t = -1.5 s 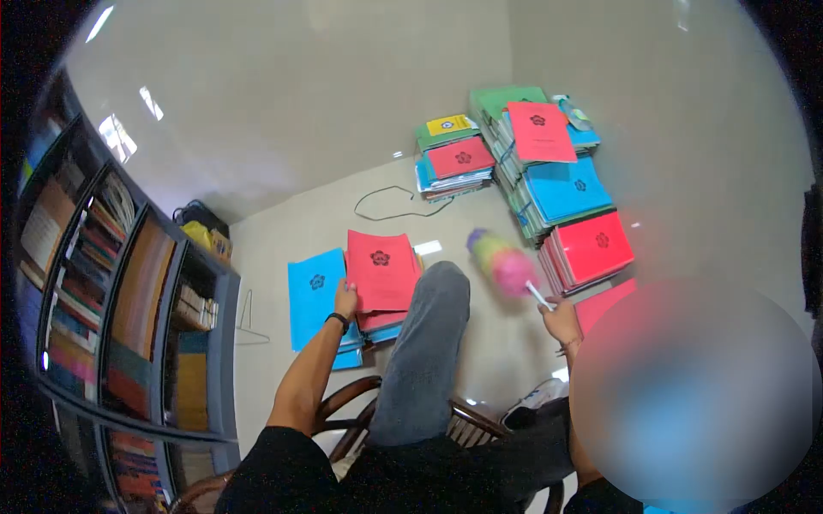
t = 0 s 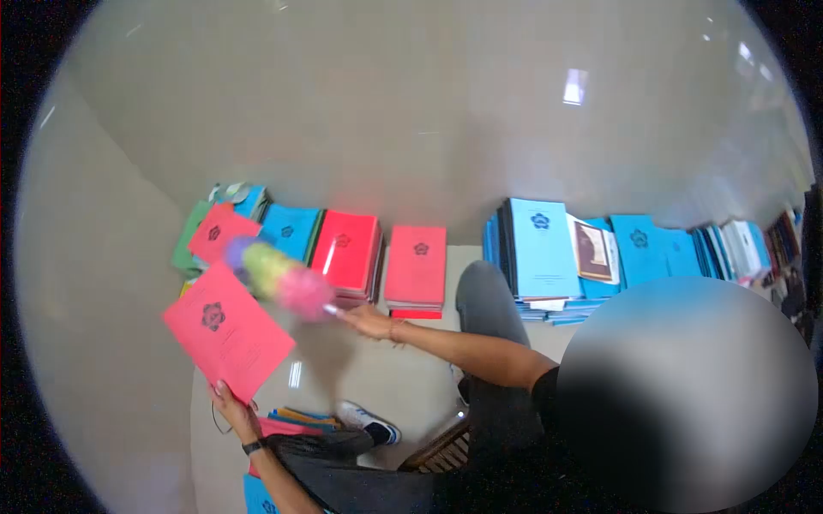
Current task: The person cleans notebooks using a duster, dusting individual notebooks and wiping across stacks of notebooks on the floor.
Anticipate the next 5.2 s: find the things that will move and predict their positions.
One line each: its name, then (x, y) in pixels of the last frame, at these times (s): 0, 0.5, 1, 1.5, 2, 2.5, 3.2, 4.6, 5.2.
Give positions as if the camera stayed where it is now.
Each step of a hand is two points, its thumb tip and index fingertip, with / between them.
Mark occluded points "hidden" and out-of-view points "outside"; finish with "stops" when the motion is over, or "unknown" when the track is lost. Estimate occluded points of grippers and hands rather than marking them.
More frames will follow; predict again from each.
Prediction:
rainbow feather duster: (285, 283) (219, 272) (266, 276) (306, 333) (281, 207) (249, 335) (264, 235) (261, 273) (232, 373)
red notebook with small emblem: (228, 333) (287, 324) (226, 363) (196, 372) (228, 373) (316, 383) (312, 349) (249, 341) (207, 330)
left hand: (216, 379)/(215, 370) (252, 368)/(264, 354) (229, 380)/(230, 373) (211, 396)/(212, 383) (228, 395)/(230, 387) (291, 372)/(286, 363) (282, 364)/(302, 356) (262, 374)/(247, 367) (238, 388)/(215, 384)
right hand: (337, 314)/(348, 325) (343, 333)/(338, 321) (338, 315)/(343, 314) (355, 335)/(363, 337) (335, 289)/(337, 301) (332, 406)/(327, 375) (339, 344)/(337, 325) (338, 322)/(343, 326) (327, 371)/(335, 371)

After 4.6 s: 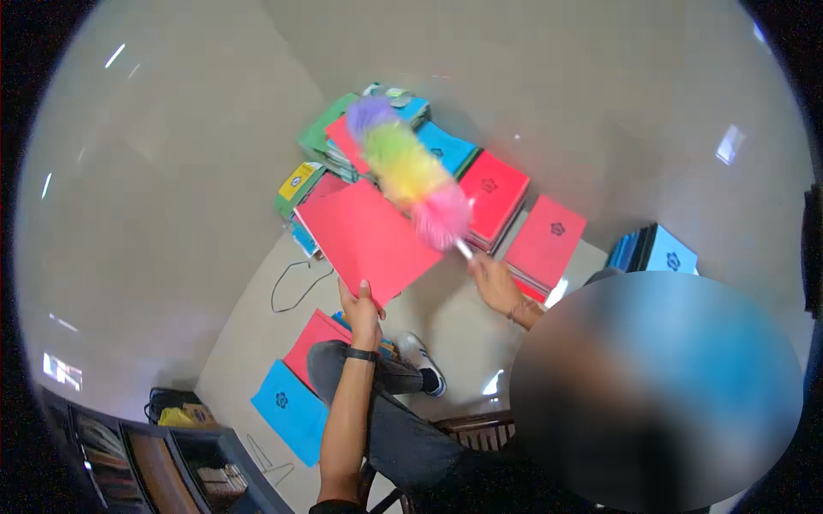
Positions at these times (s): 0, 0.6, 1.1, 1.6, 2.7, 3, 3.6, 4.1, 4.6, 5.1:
rainbow feather duster: (414, 180) (333, 265) (380, 204) (399, 154) (409, 155) (402, 266) (381, 186) (403, 198) (329, 229) (338, 276)
red notebook with small emblem: (368, 242) (325, 213) (333, 239) (335, 236) (329, 253) (295, 269) (409, 266) (401, 277) (395, 304) (537, 234)
left hand: (365, 279)/(351, 266) (332, 282)/(308, 269) (334, 283)/(318, 271) (333, 282)/(319, 269) (324, 274)/(325, 273) (293, 289)/(290, 286) (350, 276)/(355, 265) (330, 296)/(357, 271) (352, 281)/(367, 272) (345, 286)/(355, 285)
right hand: (472, 262)/(472, 268) (437, 306)/(442, 309) (451, 274)/(454, 278) (466, 251)/(460, 262) (471, 261)/(469, 271) (453, 290)/(455, 288) (463, 262)/(442, 269) (453, 284)/(432, 287) (447, 286)/(435, 280) (533, 248)/(525, 223)

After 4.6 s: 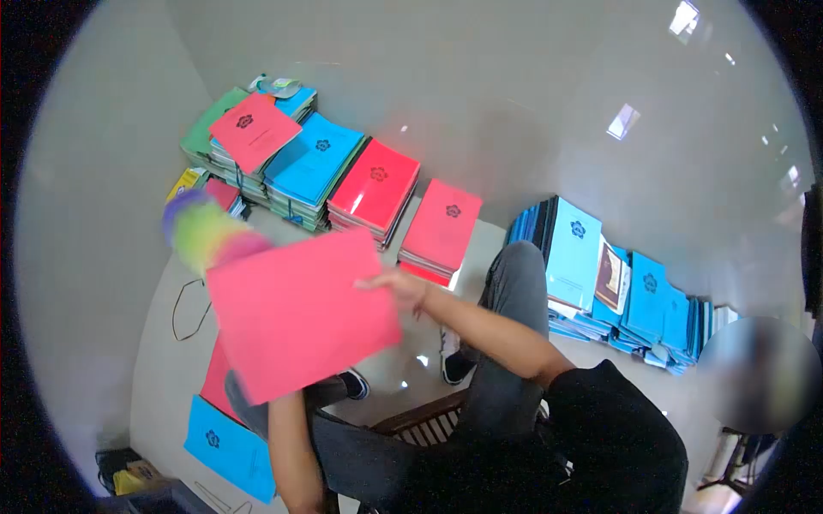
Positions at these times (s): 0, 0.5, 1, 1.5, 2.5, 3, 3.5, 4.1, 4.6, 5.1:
rainbow feather duster: (219, 238) (235, 290) (252, 261) (262, 254) (263, 252) (233, 277) (247, 269) (298, 245) (300, 247) (290, 218)
red notebook with small emblem: (304, 312) (437, 217) (437, 224) (437, 219) (436, 216) (439, 224) stops
red notebook with large emblem: (216, 379) (216, 379) (216, 379) (216, 379) (216, 379) (216, 379) (216, 379) (216, 379) (247, 385) (190, 329)
left hand: (251, 294)/(265, 281) (245, 300)/(255, 297) (259, 289)/(274, 284) (260, 292)/(278, 285) (257, 291)/(276, 284) (262, 281)/(281, 283) (261, 284)/(245, 273) (273, 392)/(243, 407) (249, 406)/(230, 423) (186, 362)/(176, 353)
right hand: (355, 284)/(341, 279) (435, 232)/(423, 208) (425, 264)/(413, 240) (423, 254)/(415, 227) (424, 254)/(417, 226) (389, 235)/(387, 226) (343, 300)/(337, 285) (365, 283)/(363, 273) (364, 283)/(362, 275) (363, 274)/(357, 263)

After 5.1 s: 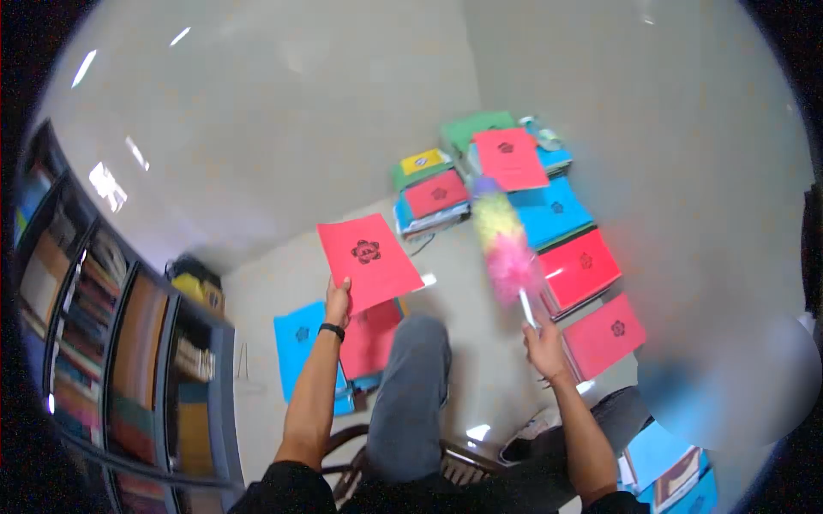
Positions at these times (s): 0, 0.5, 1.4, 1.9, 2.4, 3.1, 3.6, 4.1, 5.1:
rainbow feather duster: (505, 249) (510, 219) (474, 227) (430, 238) (515, 271) (457, 231) (441, 242) (422, 246) (450, 240)
red notebook with large emblem: (369, 261) (453, 238) (404, 222) (372, 228) (444, 225) (457, 276) (386, 254) (384, 260) (403, 258)
left hand: (347, 277)/(345, 266) (424, 251)/(420, 234) (391, 246)/(383, 233) (387, 251)/(378, 238) (411, 249)/(409, 235) (451, 281)/(472, 271) (372, 260)/(423, 242) (375, 259)/(411, 241) (393, 256)/(427, 245)
right hand: (525, 325)/(527, 315) (540, 307)/(541, 287) (504, 322)/(505, 307) (505, 333)/(500, 315) (536, 319)/(529, 334) (484, 337)/(481, 343) (479, 353)/(478, 322) (491, 349)/(484, 321) (511, 344)/(502, 314)

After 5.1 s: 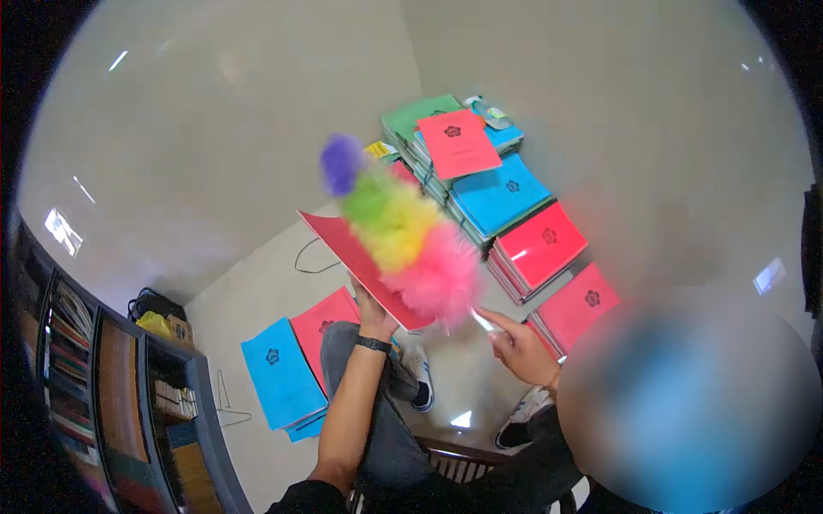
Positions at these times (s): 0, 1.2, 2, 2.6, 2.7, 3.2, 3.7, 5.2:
rainbow feather duster: (408, 242) (431, 194) (406, 275) (416, 262) (422, 264) (433, 264) (434, 261) (465, 283)
red notebook with large emblem: (360, 266) (450, 286) (586, 296) (573, 305) (574, 307) (578, 305) hidden (580, 310)
left hand: (349, 268)/(383, 249) (409, 292)/(439, 287) (412, 278)/(426, 280) (415, 280)/(436, 276) (416, 282)/(437, 278) (423, 282)/(443, 280) (422, 281)/(442, 281) (459, 298)/(455, 288)
right hand: (491, 343)/(476, 313) (496, 328)/(482, 328) (581, 301)/(582, 299) (528, 317)/(551, 291) (529, 319)/(555, 296) (536, 312)/(564, 291) unknown

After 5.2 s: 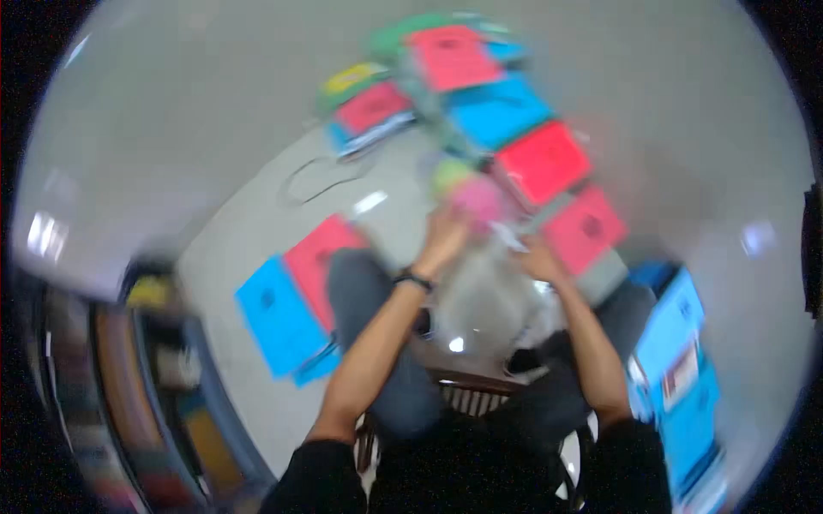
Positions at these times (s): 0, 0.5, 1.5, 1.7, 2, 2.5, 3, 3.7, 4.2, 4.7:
rainbow feather duster: (471, 197) (480, 248) (481, 252) (473, 233) (451, 142) (443, 135) (454, 150) (501, 240) (472, 70) (525, 116)
red notebook with emblem and text: (319, 261) (319, 261) (333, 269) (321, 258) (293, 161) (400, 164) (392, 158) (436, 150) (477, 176) (404, 152)
left hand: (466, 213)/(460, 203) (335, 286)/(323, 288) (315, 284)/(303, 282) (297, 275)/(293, 265) (265, 190)/(261, 176) (368, 171)/(360, 151) (363, 175)/(355, 156) (404, 179)/(391, 158) (408, 174)/(433, 177) (382, 176)/(377, 167)
right hand: (507, 252)/(513, 253) (512, 261)/(521, 258) (509, 270)/(518, 261) (515, 261)/(517, 256) (515, 240)/(511, 229) (514, 228)/(517, 211) (502, 239)/(503, 227) (537, 214)/(490, 225) (544, 215)/(537, 206) (542, 218)/(545, 206)

